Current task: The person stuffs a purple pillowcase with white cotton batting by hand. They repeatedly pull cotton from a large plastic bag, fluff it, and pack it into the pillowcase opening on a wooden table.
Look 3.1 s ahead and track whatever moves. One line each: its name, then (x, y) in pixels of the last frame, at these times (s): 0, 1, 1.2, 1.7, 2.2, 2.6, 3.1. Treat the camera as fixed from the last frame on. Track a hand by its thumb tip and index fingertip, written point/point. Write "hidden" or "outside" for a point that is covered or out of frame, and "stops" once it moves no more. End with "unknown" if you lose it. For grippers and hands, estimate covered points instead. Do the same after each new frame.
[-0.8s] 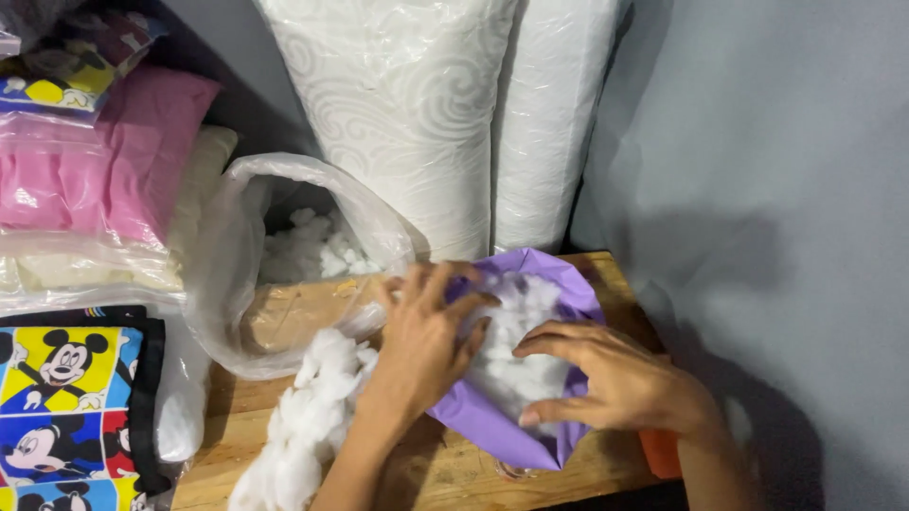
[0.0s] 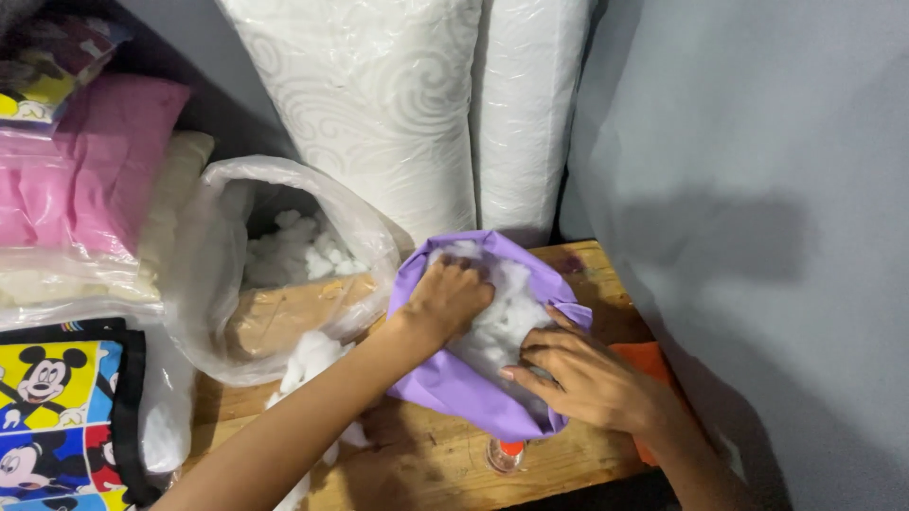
left hand: (471, 307)/(482, 298) (467, 342)/(466, 328) (458, 320)/(458, 329) (495, 396)/(484, 380) (454, 353)/(455, 352) (461, 343)/(485, 316) (474, 342)/(501, 320)
right hand: (504, 382)/(517, 371) (541, 351)/(526, 337) (561, 346)/(540, 328) (518, 361)/(534, 355) (545, 353)/(535, 335) (508, 323)/(500, 311) (510, 290)/(493, 278)

